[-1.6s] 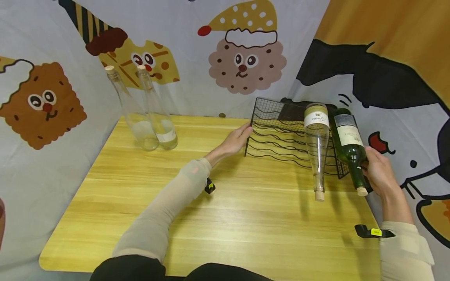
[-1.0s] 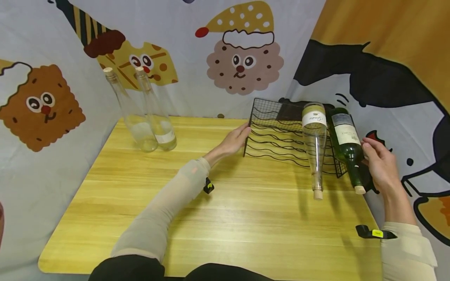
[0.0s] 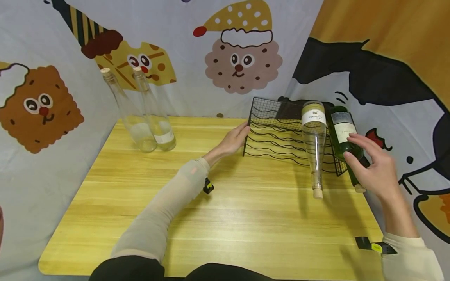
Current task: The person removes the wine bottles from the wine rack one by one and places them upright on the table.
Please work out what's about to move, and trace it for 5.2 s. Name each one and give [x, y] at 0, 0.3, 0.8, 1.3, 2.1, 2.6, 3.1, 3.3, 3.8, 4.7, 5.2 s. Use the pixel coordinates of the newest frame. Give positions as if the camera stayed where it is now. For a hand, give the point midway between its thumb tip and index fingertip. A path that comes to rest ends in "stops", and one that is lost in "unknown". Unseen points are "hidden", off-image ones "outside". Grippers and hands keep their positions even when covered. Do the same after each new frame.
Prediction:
clear glass bottle with cork and white label: [315, 138] [315, 138] [315, 138] [315, 138] [314, 138] [311, 138] [310, 135] [309, 135] [311, 130] [317, 125] [317, 124]
right hand: [349, 146] [335, 154] [327, 171] [320, 176] [310, 179] [304, 174] [303, 166] [304, 162] [311, 151] [317, 134] [325, 128]

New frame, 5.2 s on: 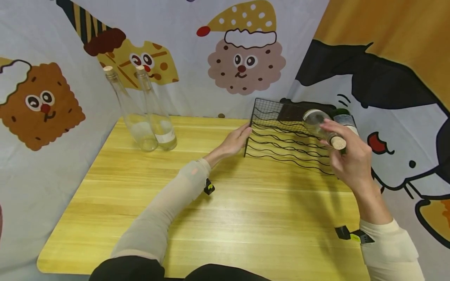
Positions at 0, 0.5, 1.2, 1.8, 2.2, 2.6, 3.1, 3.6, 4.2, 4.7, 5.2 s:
clear glass bottle with cork and white label: [320, 126] [322, 132] [307, 150] [286, 166] [279, 173] [277, 177] stops
right hand: [329, 130] [339, 138] [334, 152] [305, 153] [292, 155] [287, 155] [286, 156] [286, 154] [288, 154] [303, 151] [333, 138]

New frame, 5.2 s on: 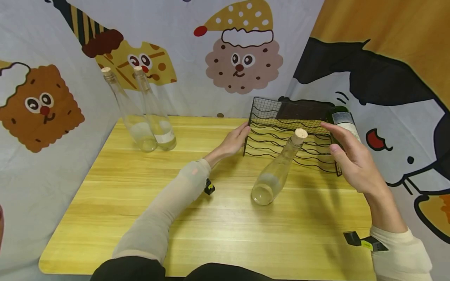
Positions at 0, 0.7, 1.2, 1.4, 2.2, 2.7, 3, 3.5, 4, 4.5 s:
left hand: [250, 123] [250, 123] [250, 123] [250, 123] [250, 123] [250, 123] [250, 123] [251, 123] [248, 117] [250, 113]
right hand: [329, 135] [355, 128] [368, 129] [372, 130] [368, 139] [363, 142] stops

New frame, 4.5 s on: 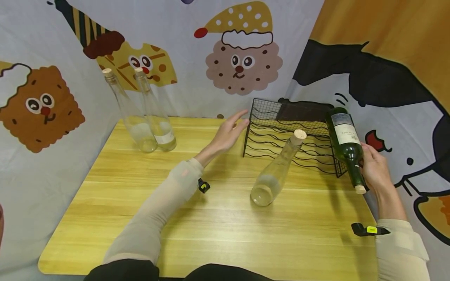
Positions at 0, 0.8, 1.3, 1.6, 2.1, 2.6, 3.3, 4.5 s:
clear glass bottle with cork and white label: [273, 176] [273, 176] [273, 176] [273, 176] [273, 176] [273, 175] [259, 164] [230, 144]
left hand: [249, 114] [263, 116] [280, 128] [290, 138] [295, 147] [298, 150] [280, 136] [240, 108]

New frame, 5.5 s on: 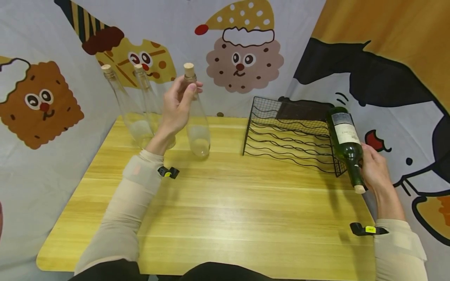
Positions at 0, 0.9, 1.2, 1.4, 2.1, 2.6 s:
clear glass bottle with cork and white label: [197, 121] [182, 114] stops
left hand: [197, 81] [181, 74] [178, 75] stops

